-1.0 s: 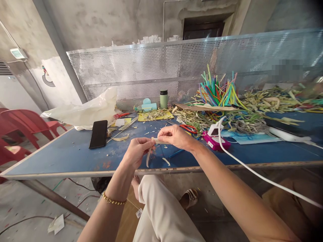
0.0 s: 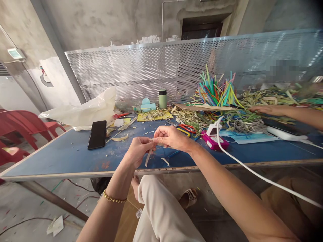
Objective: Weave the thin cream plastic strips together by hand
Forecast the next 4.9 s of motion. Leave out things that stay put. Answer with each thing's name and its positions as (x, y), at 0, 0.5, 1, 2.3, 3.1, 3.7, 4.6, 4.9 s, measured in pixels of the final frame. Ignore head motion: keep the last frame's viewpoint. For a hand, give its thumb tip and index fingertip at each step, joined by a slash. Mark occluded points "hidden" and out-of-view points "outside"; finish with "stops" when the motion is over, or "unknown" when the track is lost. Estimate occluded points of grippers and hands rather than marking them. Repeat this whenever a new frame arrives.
left hand: (160, 143)/(157, 147) (160, 144)/(157, 148) (158, 141)/(156, 144) (156, 140)/(156, 142) (158, 138)/(157, 138) (160, 139)/(159, 140) (157, 135)/(153, 137) (155, 135)/(152, 138)
right hand: (152, 140)/(156, 140) (147, 137)/(148, 138) (141, 119)/(145, 125) (155, 136)/(156, 139) (157, 135)/(158, 137) stops

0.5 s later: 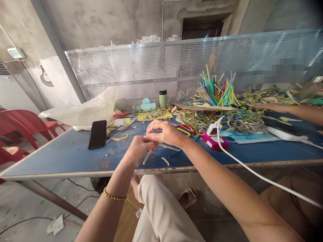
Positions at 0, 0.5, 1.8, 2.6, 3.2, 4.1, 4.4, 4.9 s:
left hand: (160, 144)/(157, 148) (158, 141)/(157, 144) (156, 140)/(156, 142) (158, 138)/(157, 138) (160, 139)/(159, 140) (157, 135)/(154, 137) (155, 135)/(152, 138) (158, 136)/(154, 139)
right hand: (147, 137)/(148, 138) (141, 118)/(145, 125) (155, 136)/(156, 139) (157, 135)/(158, 137) (155, 134)/(159, 137) stops

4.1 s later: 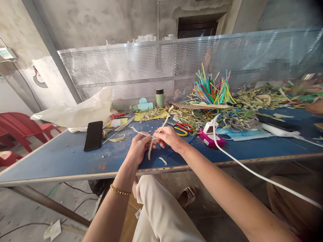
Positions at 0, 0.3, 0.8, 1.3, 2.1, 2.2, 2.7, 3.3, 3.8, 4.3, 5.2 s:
right hand: (152, 135)/(155, 136) (153, 135)/(156, 136) (152, 134)/(155, 137) (154, 134)/(157, 137) (153, 134)/(157, 137) (153, 134)/(157, 137) (154, 134)/(159, 141) (158, 143)/(160, 147) (150, 139)/(157, 144) (152, 139)/(158, 143) (154, 135)/(155, 136)

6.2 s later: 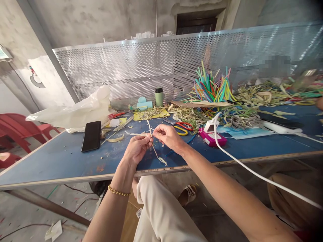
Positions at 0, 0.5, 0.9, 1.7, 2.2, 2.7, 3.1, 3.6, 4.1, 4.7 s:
left hand: (155, 137)/(153, 138) (157, 139)/(155, 140) (157, 139)/(155, 140) (158, 138)/(155, 140) (155, 143)/(153, 146) (156, 143)/(153, 147) (155, 138)/(154, 139) (154, 139)/(150, 141) (154, 137)/(153, 139) (156, 137)/(153, 142)
right hand: (152, 134)/(155, 136) (154, 132)/(156, 135) (154, 131)/(157, 134) (159, 127)/(159, 129) (148, 138)/(147, 140) (146, 136)/(146, 137) (156, 137)/(159, 144) (153, 143)/(156, 147) (155, 141)/(157, 145) (154, 138)/(155, 139)

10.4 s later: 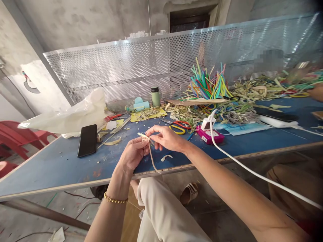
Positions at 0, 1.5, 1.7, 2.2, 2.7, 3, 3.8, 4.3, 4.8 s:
left hand: (150, 140)/(149, 144) (150, 141)/(149, 143) (150, 141)/(148, 144) (150, 140)/(148, 142) (150, 140)/(147, 145) (149, 139)/(145, 145) (152, 140)/(152, 136) (152, 136)/(151, 139) (153, 137)/(154, 139)
right hand: (150, 137)/(148, 138) (150, 140)/(152, 143) (151, 140)/(153, 143) (154, 137)/(154, 141) (149, 143)/(151, 149) (152, 135)/(156, 143) (151, 133)/(153, 136) stops

